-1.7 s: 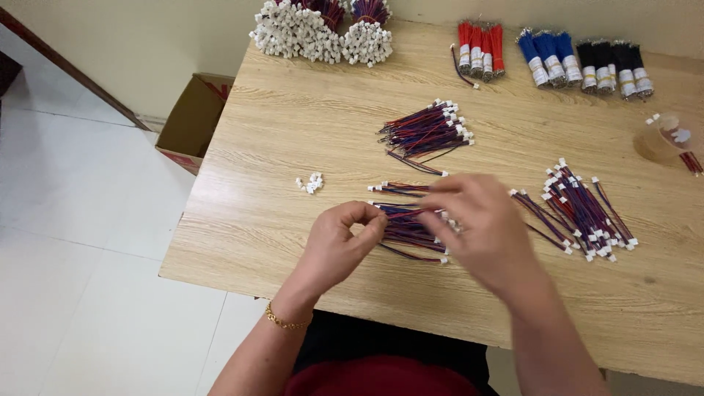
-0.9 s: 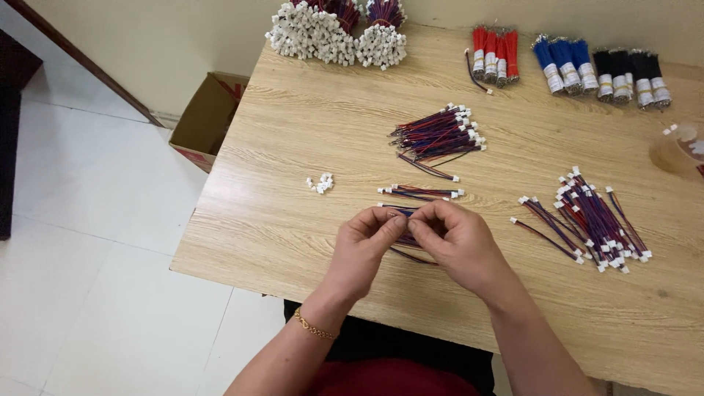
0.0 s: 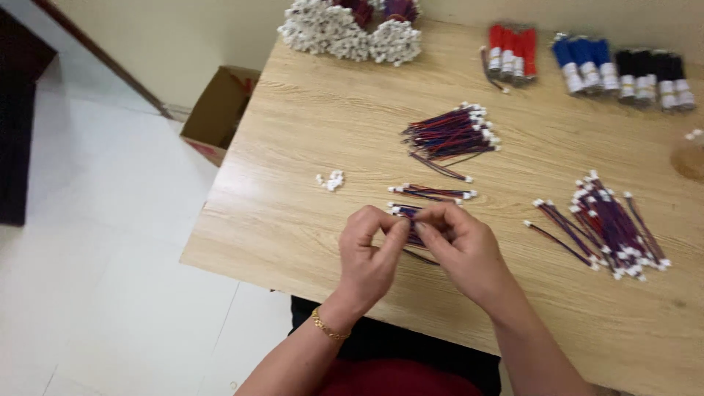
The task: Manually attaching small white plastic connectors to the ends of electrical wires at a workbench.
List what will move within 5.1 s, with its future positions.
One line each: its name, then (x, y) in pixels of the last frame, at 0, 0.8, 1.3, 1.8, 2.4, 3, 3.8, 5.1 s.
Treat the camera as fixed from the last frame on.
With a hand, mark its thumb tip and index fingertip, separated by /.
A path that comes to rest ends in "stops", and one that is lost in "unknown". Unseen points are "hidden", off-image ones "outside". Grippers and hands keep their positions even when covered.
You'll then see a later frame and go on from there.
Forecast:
red-blue-black wire lead with white plug: (416, 222) (412, 222) (422, 224) (419, 237) (416, 237) (415, 239) (415, 235) hidden
small white plastic connector: hidden hidden (314, 176) (395, 225) (399, 230) (402, 236) (398, 228) hidden
left hand: (405, 221)/(404, 229) (312, 181)/(321, 172) (314, 181)/(313, 175) (398, 231)/(397, 217) (394, 231)/(399, 222) (400, 235)/(404, 225) (394, 228)/(399, 219) (395, 216)/(399, 202)
right hand: (418, 229)/(415, 218) (395, 227)/(393, 226) (403, 229)/(401, 227) (415, 245)/(418, 246) (415, 247)/(419, 248) (412, 241)/(416, 244) (416, 238)/(419, 241) (468, 186)/(474, 178)

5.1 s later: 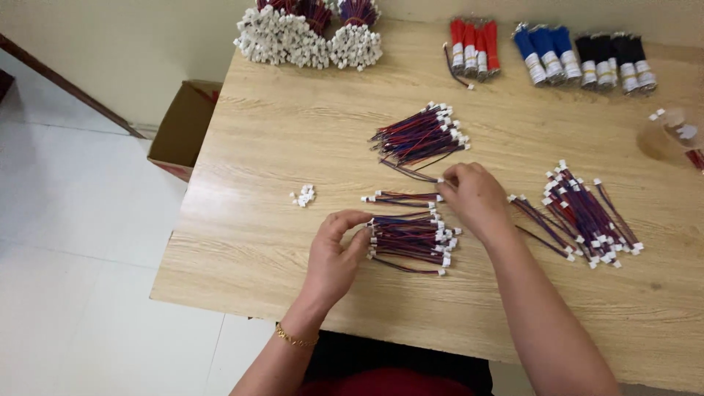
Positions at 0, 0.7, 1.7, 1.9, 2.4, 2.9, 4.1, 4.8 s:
red-blue-black wire lead with white plug: (410, 173) (413, 222) (410, 230) (388, 246) (415, 240) (406, 243) (396, 240) (396, 242)
left hand: (367, 230)/(370, 216) (407, 238)/(404, 203) (368, 244)/(372, 244) (381, 252)/(384, 255) (355, 232)/(365, 222) (369, 236)/(375, 236) (363, 234)/(371, 233) (360, 233)/(369, 238)
right hand: (440, 189)/(446, 180) (431, 223)/(434, 218) (427, 237)/(426, 225) (393, 251)/(392, 245) (395, 248)/(396, 247) (390, 246)/(391, 246) (380, 242)/(381, 243) (377, 246)/(377, 247)

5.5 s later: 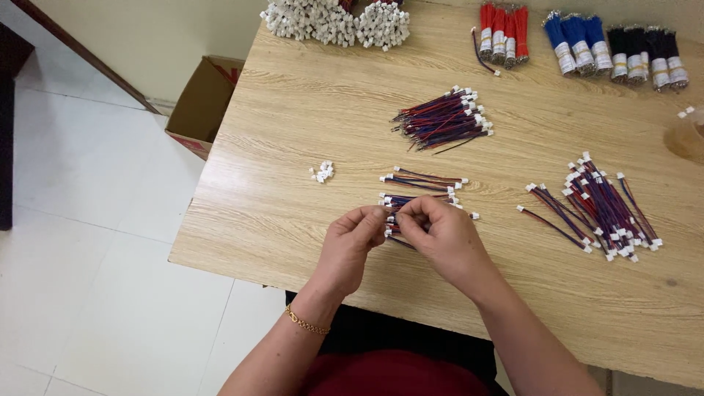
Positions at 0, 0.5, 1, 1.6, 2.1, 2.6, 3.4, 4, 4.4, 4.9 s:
small white plastic connector: hidden hidden hidden (314, 168) (330, 175) (393, 218) stops
left hand: (382, 210)/(389, 212) (378, 210)/(387, 210) (379, 210)/(386, 210) (308, 173)/(314, 163) (332, 180)/(333, 171) (385, 214)/(394, 206) stops
right hand: (398, 219)/(398, 221) (395, 218)/(396, 220) (396, 221)/(397, 221) (396, 221)/(397, 222) (399, 222)/(400, 224) (406, 232)/(408, 232) stops

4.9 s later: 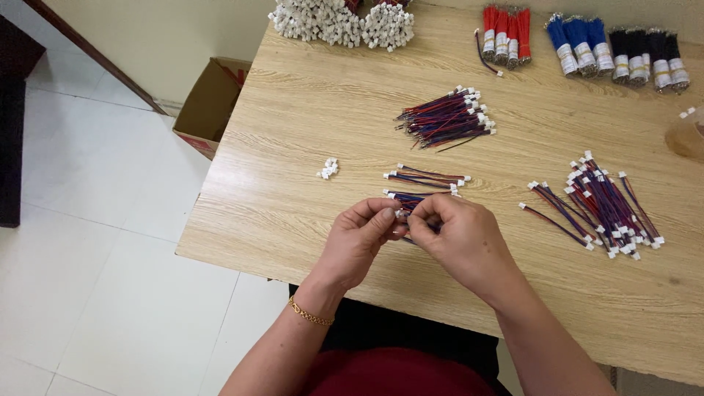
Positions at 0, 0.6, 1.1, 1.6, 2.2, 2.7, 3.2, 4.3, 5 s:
red-blue-black wire lead with white plug: (425, 220) (423, 222) (424, 216) (421, 215) (415, 212) (412, 209) (410, 200) hidden hidden
red-blue-black wire lead with white plug: hidden hidden hidden hidden hidden hidden hidden (453, 135) (451, 157)
left hand: (392, 210)/(398, 204) (396, 213)/(402, 208) (390, 204)/(397, 200) (389, 204)/(396, 200) (390, 205)/(397, 199) (393, 203)/(400, 198) (397, 201)/(400, 196) (382, 200)/(387, 191) (458, 164)/(466, 136)
right hand: (411, 222)/(414, 222) (410, 225)/(413, 228) (402, 220)/(398, 211) (413, 215)/(416, 216) (416, 210)/(418, 217) (420, 204)/(421, 215) (422, 198)/(423, 191) (477, 122)/(485, 122) (471, 161)/(484, 141)

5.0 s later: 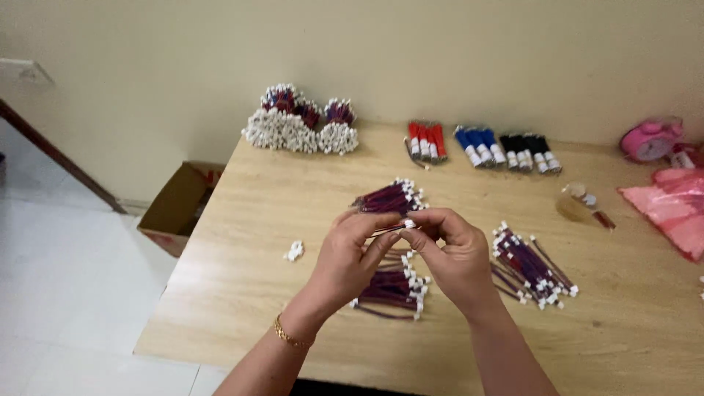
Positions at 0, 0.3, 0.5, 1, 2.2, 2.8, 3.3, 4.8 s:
red-blue-black wire lead with white plug: (389, 229) (387, 250) (395, 247) (363, 267) (355, 261) (376, 251) (369, 250) (371, 243)
small white plastic connector: hidden hidden hidden hidden hidden hidden (291, 254) (357, 244)
left hand: (395, 234)/(398, 213) (379, 256)/(385, 252) (354, 261)/(359, 262) (359, 271)/(362, 272) (344, 261)/(348, 260) (332, 247)/(322, 238) (289, 258)/(288, 254) (353, 247)/(356, 238)
right hand: (405, 231)/(412, 216) (401, 251)/(408, 232) (425, 247)/(433, 229) (365, 267)/(363, 265) (356, 266)/(355, 264) (359, 253)/(359, 253) (353, 251)/(351, 249) (370, 249)/(371, 252)

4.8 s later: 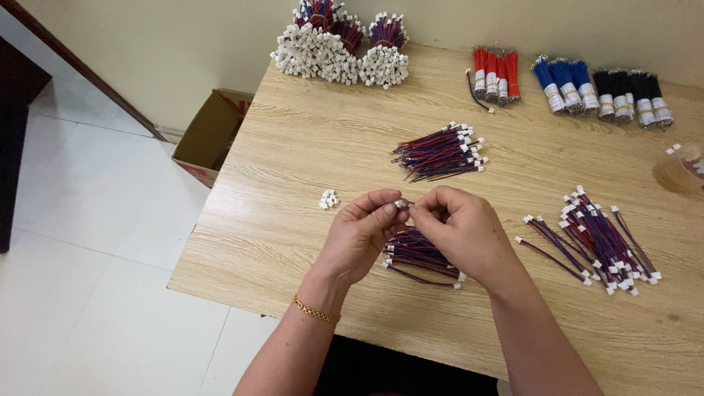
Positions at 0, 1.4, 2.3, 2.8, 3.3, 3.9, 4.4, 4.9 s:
red-blue-black wire lead with white plug: hidden hidden hidden hidden hidden hidden (449, 174) (463, 169)
left hand: (393, 207)/(397, 196) (398, 208)/(401, 198) (392, 201)/(394, 191) (396, 206)/(400, 196) (403, 205)/(404, 196) (381, 224)/(385, 215) (390, 219)/(394, 211) (443, 200)/(443, 163)
right hand: (414, 215)/(414, 218) (420, 214)/(422, 215) (406, 208)/(401, 202) (415, 213)/(418, 217) (417, 204)/(420, 211) (466, 197)/(469, 192) (469, 174)/(477, 168) (482, 175)/(492, 162)

